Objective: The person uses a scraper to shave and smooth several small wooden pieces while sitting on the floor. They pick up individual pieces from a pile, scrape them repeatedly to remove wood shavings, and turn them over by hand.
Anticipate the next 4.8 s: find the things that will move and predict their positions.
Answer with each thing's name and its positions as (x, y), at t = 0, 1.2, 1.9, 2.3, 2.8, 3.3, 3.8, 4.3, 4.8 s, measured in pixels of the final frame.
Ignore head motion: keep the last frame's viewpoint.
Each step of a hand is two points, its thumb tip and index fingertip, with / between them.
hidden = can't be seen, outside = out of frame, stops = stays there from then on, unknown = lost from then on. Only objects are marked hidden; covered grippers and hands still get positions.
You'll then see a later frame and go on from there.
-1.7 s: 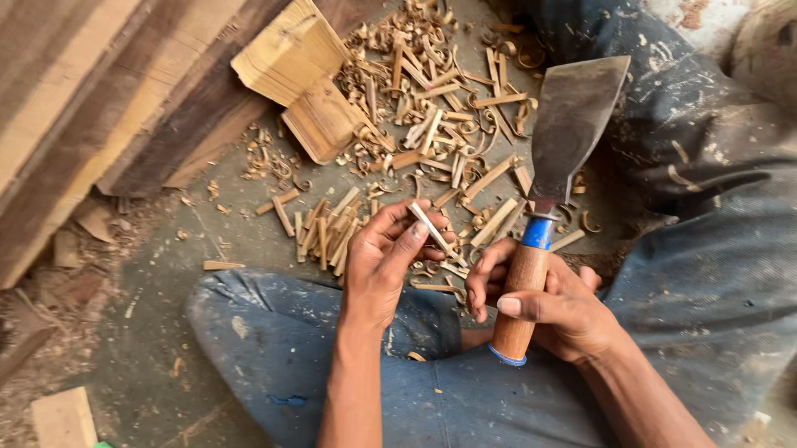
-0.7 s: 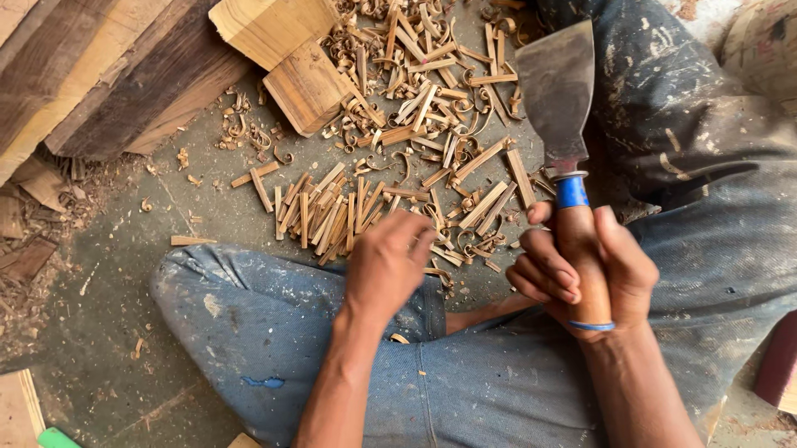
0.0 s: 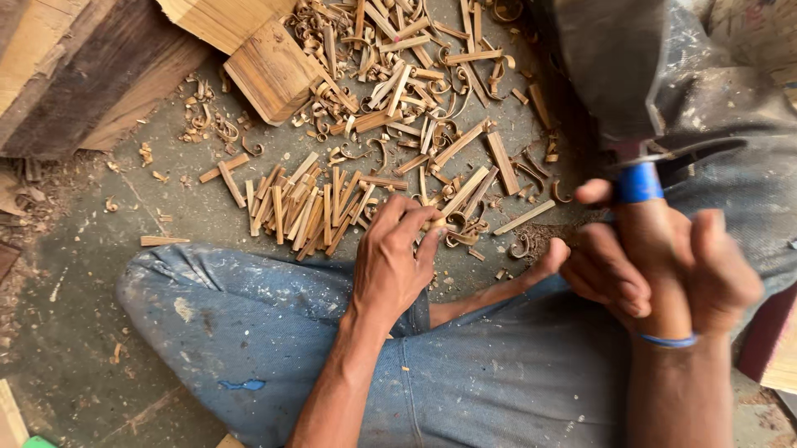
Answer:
wide scraper with wooden handle and blue collar: (635, 164) (637, 145) (637, 141) (655, 131) (656, 134) (643, 132) (646, 127) (657, 126) (655, 111)
thin pale wooden strip: (437, 224) (452, 218) (460, 211) (446, 204) (430, 195) (431, 204) (441, 207) (431, 235) (431, 235)
left hand: (436, 236)/(434, 218) (462, 234)/(462, 200) (453, 234)/(462, 191) (440, 222)/(456, 217) (444, 211)/(433, 182) (429, 206)/(437, 177) (431, 215)/(445, 193) (375, 20)/(370, 4) outside
right hand: (728, 212)/(591, 193) (697, 173)/(604, 185) (700, 168)/(608, 183) (720, 157)/(626, 173) (712, 160)/(622, 175) (697, 152)/(613, 171) (697, 151)/(614, 170) (695, 154)/(615, 157) (683, 141)/(605, 141)

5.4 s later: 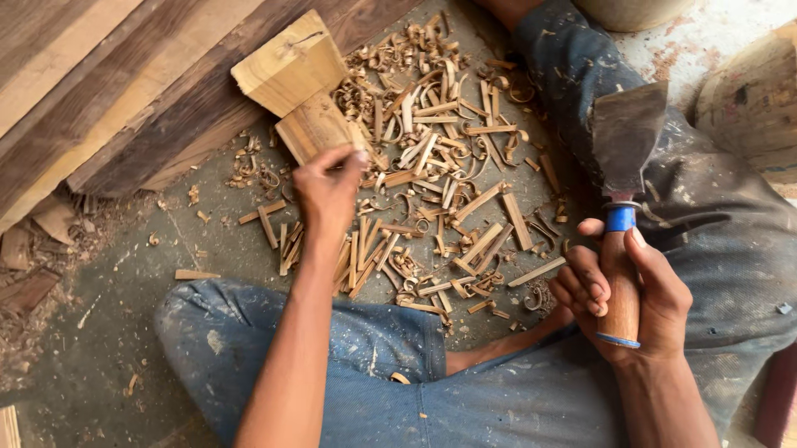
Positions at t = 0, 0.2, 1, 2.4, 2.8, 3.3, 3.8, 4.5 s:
wide scraper with wooden handle and blue collar: (620, 207) (621, 209) (607, 210) (363, 233) (359, 225) (355, 189) (381, 235) (364, 205)
thin light wooden strip: (357, 139) (302, 136) stops
left hand: (359, 165)/(354, 156) (314, 144)/(306, 140) (300, 141)/(302, 140) (326, 188)/(303, 185) (327, 182)/(311, 187) (322, 146)/(305, 150) (343, 187)/(327, 199) (326, 155)/(307, 169)
right hand: (642, 237)/(586, 230) (639, 236)/(588, 237) (607, 241)/(572, 237) (359, 261)/(377, 216) (354, 254)/(372, 213) (348, 221)/(358, 183) (376, 269)/(390, 225) (359, 229)/(374, 193)

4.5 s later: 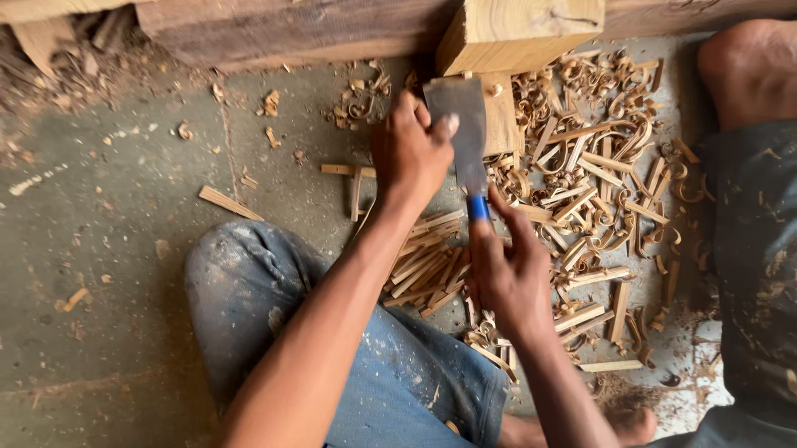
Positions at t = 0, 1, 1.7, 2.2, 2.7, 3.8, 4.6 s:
wide scraper with wooden handle and blue collar: (476, 195) (482, 215) (485, 208) (483, 231) (478, 229) (546, 257) (501, 275)
left hand: (451, 117)/(424, 119) (450, 158)/(435, 170) (461, 128)/(443, 147) (456, 157)/(436, 173) (456, 155)/(440, 172) (475, 92)/(456, 102) (443, 88)/(425, 104)
right hand: (482, 224)/(496, 190) (488, 256)/(500, 219) (493, 244)/(502, 202) (494, 271)/(502, 234) (485, 251)/(467, 283) (555, 273)/(523, 308) (509, 284)/(493, 335)

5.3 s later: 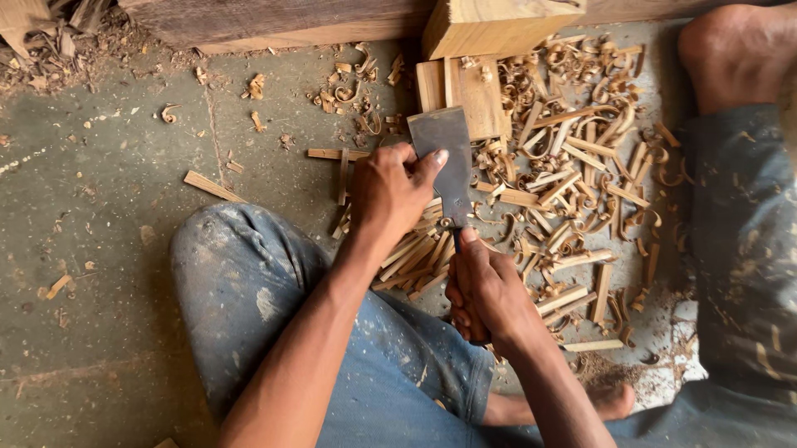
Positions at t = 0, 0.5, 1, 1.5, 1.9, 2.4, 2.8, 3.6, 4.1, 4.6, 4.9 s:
wide scraper with wooden handle and blue collar: (458, 227) (460, 180) (473, 262) (462, 230) (462, 200) (464, 184) (458, 201) (559, 341) (586, 335) (580, 337) (575, 331)
thin light wooden strip: (448, 82) (448, 82) (448, 82) (448, 82) (448, 82) (448, 82) (448, 82) (452, 60) (435, 177) (433, 187) (435, 191)
left hand: (441, 153)/(411, 156) (439, 95)/(422, 117) (456, 190)/(432, 199) (435, 165)/(415, 166) (436, 133)/(414, 145) (446, 100)/(424, 137) (439, 115)/(411, 117) (466, 67)/(443, 65) (432, 186)/(440, 169) (431, 191)/(442, 177) (438, 197)/(441, 180)
right hand: (472, 230)/(466, 285) (471, 170)/(461, 228) (484, 274)/(478, 336) (477, 238)/(472, 296) (474, 206)/(472, 267) (484, 196)/(474, 255) (474, 200)/(466, 257) (573, 347)/(531, 387) (598, 346)/(555, 370) (595, 348)/(553, 371) (590, 344)/(548, 367)

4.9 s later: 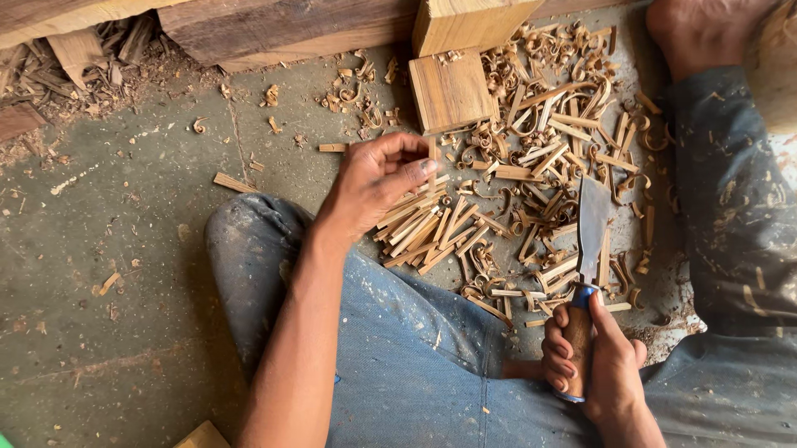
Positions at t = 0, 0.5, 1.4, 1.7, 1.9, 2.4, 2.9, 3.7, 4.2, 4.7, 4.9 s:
wide scraper with wooden handle and blue collar: (585, 286) (583, 286) (590, 289) (587, 288) (587, 286) (584, 287) (587, 287) (581, 286) (579, 280) (615, 279) (636, 277)
thin light wooden strip: (432, 165) (425, 189) (433, 186) (433, 186) (433, 186) (433, 186) (433, 186) (433, 186) (433, 186) hidden hidden
flat brown wooden strip: (337, 148) (337, 148) (366, 148) (392, 141) (384, 149) (383, 156) (388, 156) (360, 106) (347, 108) (320, 136) (312, 145)
left hand: (433, 167)/(436, 154) (399, 200)/(398, 191) (356, 157)/(356, 142) (383, 164)/(389, 147) (384, 160)/(387, 147) (382, 165)/(396, 150) (389, 164)/(397, 155) (353, 105)/(376, 123) (350, 104)/(363, 117) (327, 117)/(311, 112) (451, 118)/(460, 107)
right hand: (601, 296)/(564, 324) (597, 297)/(563, 326) (599, 298)/(568, 324) (595, 299)/(564, 325) (595, 298)/(564, 323) (591, 298)/(563, 325) (594, 299)/(565, 324) (585, 294)/(559, 320) (584, 293)/(557, 317) (621, 291)/(585, 316) (644, 288)/(607, 310)

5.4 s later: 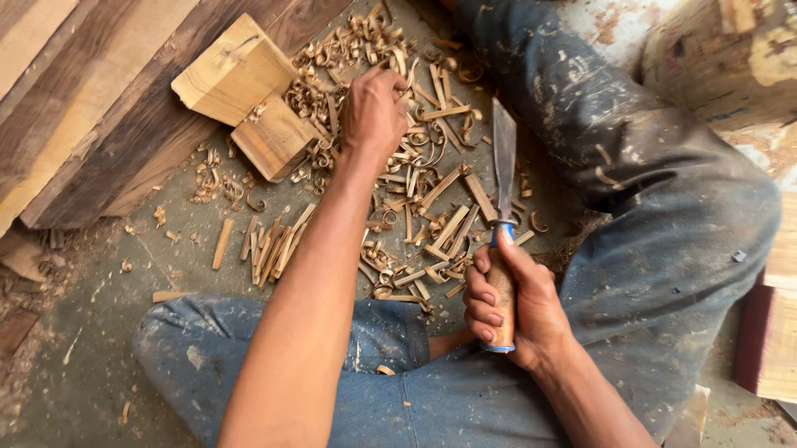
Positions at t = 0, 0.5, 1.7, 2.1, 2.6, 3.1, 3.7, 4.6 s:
wide scraper with wooden handle and blue collar: (502, 224) (484, 230) (479, 230) (477, 231) (476, 232) (475, 237) (481, 240) (481, 240)
small square wooden block: (273, 137) (273, 137) (306, 111) (301, 114) (273, 141) (254, 150) (267, 145) (270, 137)
left hand: (388, 98)/(398, 81) (236, 146)/(227, 145) (330, 116)/(336, 115) (310, 100)/(309, 88) (300, 138)/(249, 137) (281, 185)/(250, 165) (292, 175)/(247, 152) (287, 172)/(247, 148)
right hand: (508, 233)/(487, 266) (490, 234)/(475, 271) (485, 236)/(471, 271) (481, 237)/(469, 270) (480, 239)/(468, 271) (479, 246)/(467, 279) stops

